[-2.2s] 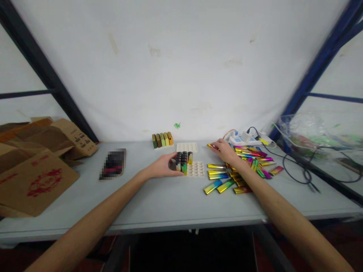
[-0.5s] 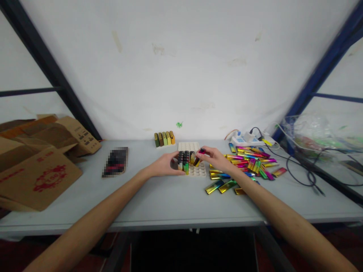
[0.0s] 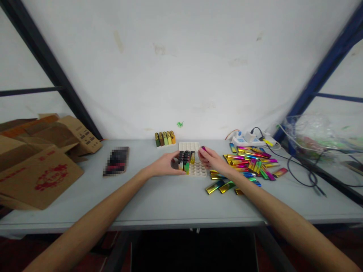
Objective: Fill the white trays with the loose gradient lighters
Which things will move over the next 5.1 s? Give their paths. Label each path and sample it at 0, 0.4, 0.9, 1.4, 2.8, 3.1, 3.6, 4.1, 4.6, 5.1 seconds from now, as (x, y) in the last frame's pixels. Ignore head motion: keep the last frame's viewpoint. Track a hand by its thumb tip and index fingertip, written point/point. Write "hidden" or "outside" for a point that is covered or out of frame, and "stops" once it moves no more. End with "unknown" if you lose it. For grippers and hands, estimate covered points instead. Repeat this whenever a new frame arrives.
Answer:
pink-gold gradient lighter: (202, 152) (207, 153) (202, 153) (196, 158) (193, 159) stops
right hand: (198, 149)/(203, 158) (200, 152)/(207, 160) (197, 153)/(201, 160) (194, 158)/(198, 163) (216, 157)/(216, 156) (223, 199)/(214, 179) (219, 173)/(217, 167) (217, 150)/(219, 155) (205, 152)/(205, 151) (205, 148)/(206, 155)

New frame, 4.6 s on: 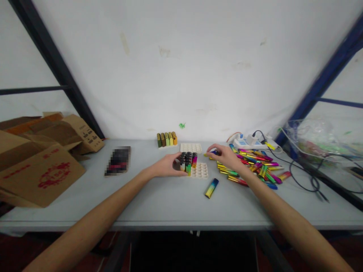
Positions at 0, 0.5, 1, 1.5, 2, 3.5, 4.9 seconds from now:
blue-gold gradient lighter: (214, 153) (212, 153) (214, 156) (210, 156) (200, 160) (195, 163) (195, 163)
blue-gold gradient lighter: (212, 188) (212, 188) (212, 188) (212, 188) (212, 188) (212, 188) (205, 168)
right hand: (208, 154)/(207, 153) (208, 150)/(208, 157) (211, 150)/(215, 160) (208, 148)/(204, 156) (201, 157)/(202, 160) (219, 187)/(213, 179) (200, 173)/(201, 172)

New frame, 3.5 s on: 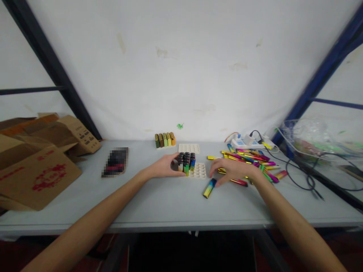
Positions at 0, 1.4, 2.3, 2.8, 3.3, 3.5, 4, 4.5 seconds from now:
blue-gold gradient lighter: (209, 188) (202, 168) (210, 155) (208, 159) (206, 159) (203, 162) (194, 166) (192, 167)
right hand: (216, 187)/(211, 179) (197, 173)/(198, 172) (210, 146)/(209, 162) (205, 154)/(209, 165) (204, 152)/(200, 160) (199, 158)/(199, 161) (194, 166)/(197, 166) (192, 167)/(197, 168)

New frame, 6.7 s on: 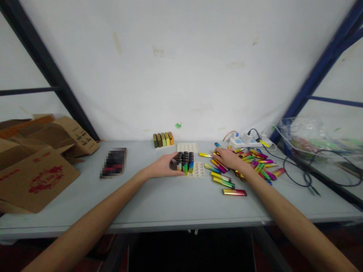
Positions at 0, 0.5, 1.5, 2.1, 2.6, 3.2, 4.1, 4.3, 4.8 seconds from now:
green-gold gradient lighter: hidden (221, 149) (222, 144) (214, 148) (209, 154) (207, 156) (192, 170) stops
right hand: (212, 155)/(215, 156) (215, 146)/(218, 153) (220, 137)/(214, 141) (210, 146)/(212, 152) (207, 146)/(210, 159) (205, 148)/(201, 159) (192, 166)/(198, 169) (191, 170)/(196, 170) (191, 173)/(198, 173)

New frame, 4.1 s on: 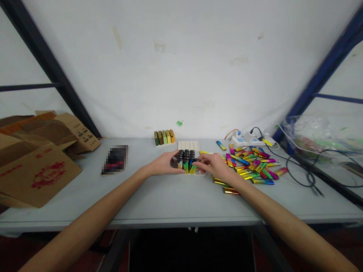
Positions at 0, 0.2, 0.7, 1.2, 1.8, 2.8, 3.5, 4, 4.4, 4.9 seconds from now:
silver-gold gradient lighter: hidden hidden hidden hidden hidden hidden (216, 151) (209, 147) (210, 147) (212, 150)
right hand: (193, 164)/(199, 167) (192, 167)/(197, 168) (193, 171)/(200, 171) (195, 168)/(200, 170) (244, 148)/(254, 147) (218, 164)/(218, 161) (217, 146)/(220, 148) (211, 151)/(208, 143) (209, 148)/(210, 154) (209, 150)/(216, 158)

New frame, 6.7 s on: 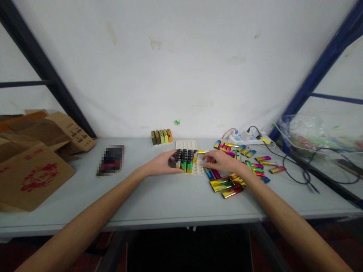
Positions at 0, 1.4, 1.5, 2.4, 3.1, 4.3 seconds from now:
blue-gold gradient lighter: (208, 172) (212, 147) (212, 146) (210, 152) (217, 149) (197, 159)
right hand: (203, 164)/(203, 161) (207, 148)/(207, 144) (207, 149)/(208, 147) (207, 145)/(206, 154) (213, 142)/(218, 153) (198, 154)/(199, 158)

